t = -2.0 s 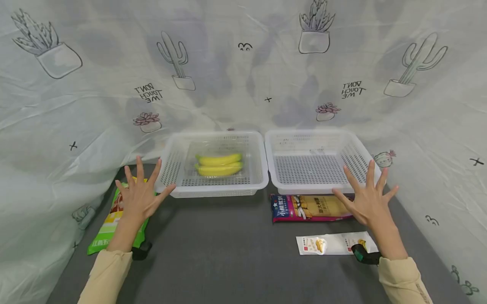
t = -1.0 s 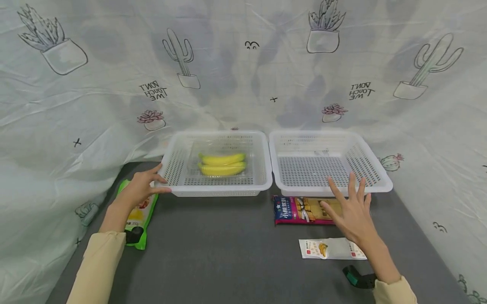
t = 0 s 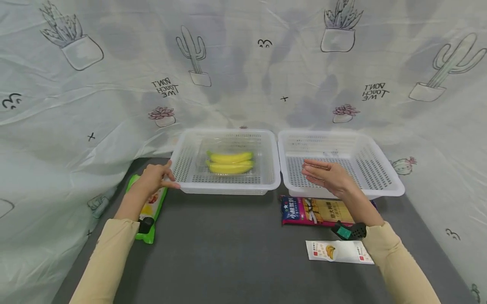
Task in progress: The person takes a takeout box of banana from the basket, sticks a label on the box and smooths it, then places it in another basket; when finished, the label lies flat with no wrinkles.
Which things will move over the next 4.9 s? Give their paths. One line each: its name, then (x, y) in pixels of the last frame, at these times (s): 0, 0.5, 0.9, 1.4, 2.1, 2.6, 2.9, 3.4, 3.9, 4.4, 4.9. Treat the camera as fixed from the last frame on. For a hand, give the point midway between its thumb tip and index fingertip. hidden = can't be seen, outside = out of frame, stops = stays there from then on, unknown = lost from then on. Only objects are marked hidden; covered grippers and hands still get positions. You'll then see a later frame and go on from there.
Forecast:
right hand: (305, 165) (279, 156) (262, 155) (249, 158) (237, 160) (237, 158) (238, 159) (241, 159) (243, 162) (250, 164) (257, 166)

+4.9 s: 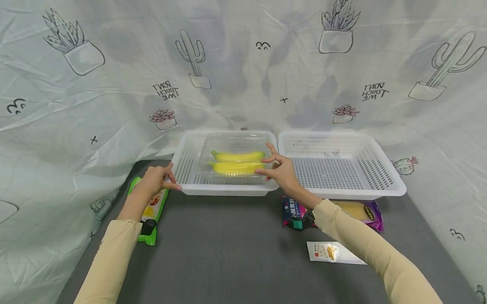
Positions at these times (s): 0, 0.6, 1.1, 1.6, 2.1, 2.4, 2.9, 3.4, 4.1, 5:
clear plastic box of bananas: (237, 159) (241, 160) (243, 166) (242, 187) (241, 206) (239, 218) (239, 229) (238, 229) (223, 225) (215, 223)
right hand: (257, 168) (261, 169) (267, 179) (271, 206) (272, 228) (271, 242) (268, 255) (263, 254) (247, 247) (234, 246)

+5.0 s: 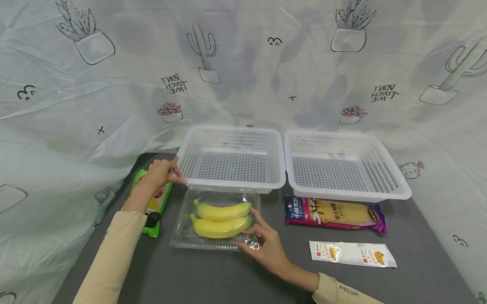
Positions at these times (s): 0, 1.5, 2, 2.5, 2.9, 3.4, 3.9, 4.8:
left hand: (178, 183) (179, 181) (192, 186) (246, 209) (279, 223) (309, 243) (313, 250) (313, 251)
right hand: (238, 242) (244, 233) (265, 237) (314, 244) (339, 247) (347, 247) (341, 250) (337, 254)

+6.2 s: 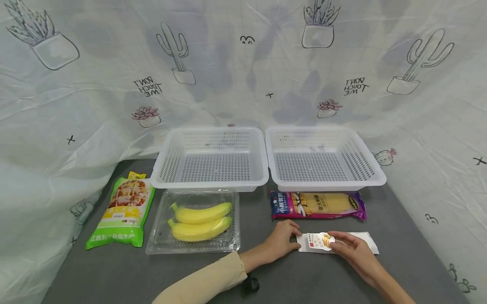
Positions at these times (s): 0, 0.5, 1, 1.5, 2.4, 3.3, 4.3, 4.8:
banana label sticker: (320, 241) (319, 235) (313, 229) (303, 223) (270, 226) (242, 215) (221, 209) (212, 210)
left hand: (300, 244) (289, 254) (236, 244) (161, 233) (161, 238) stops
right hand: (329, 242) (329, 234) (323, 228) (310, 221) (276, 223) (248, 214) (228, 206) (219, 207)

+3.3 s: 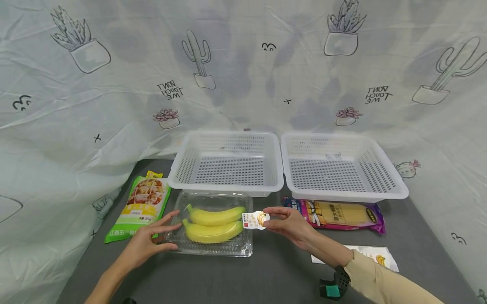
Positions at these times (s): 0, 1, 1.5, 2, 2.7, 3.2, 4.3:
banana label sticker: (256, 220) (235, 212) (227, 212) (220, 210) (219, 208) (215, 217) (213, 219)
right hand: (261, 219) (241, 210) (232, 210) (225, 206) (222, 203) (214, 211) (208, 215)

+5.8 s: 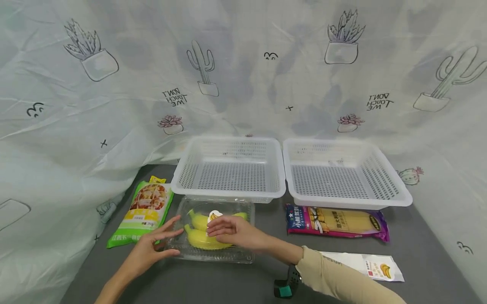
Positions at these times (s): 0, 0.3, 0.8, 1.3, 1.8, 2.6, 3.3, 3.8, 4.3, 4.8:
clear plastic box of bananas: (215, 230) (215, 230) (215, 230) (215, 230) (216, 229) (225, 234) (243, 206) (260, 187) (274, 173) (297, 167)
banana label sticker: (215, 220) (214, 224) (214, 224) (214, 224) (217, 221) (226, 226) (247, 198) (263, 180) (280, 165) (303, 158)
left hand: (178, 242) (179, 242) (182, 239) (183, 238) (180, 245) (182, 255) (203, 229) (221, 206) (241, 189) (266, 178)
right hand: (209, 234) (261, 217) (373, 196) (391, 206) stops

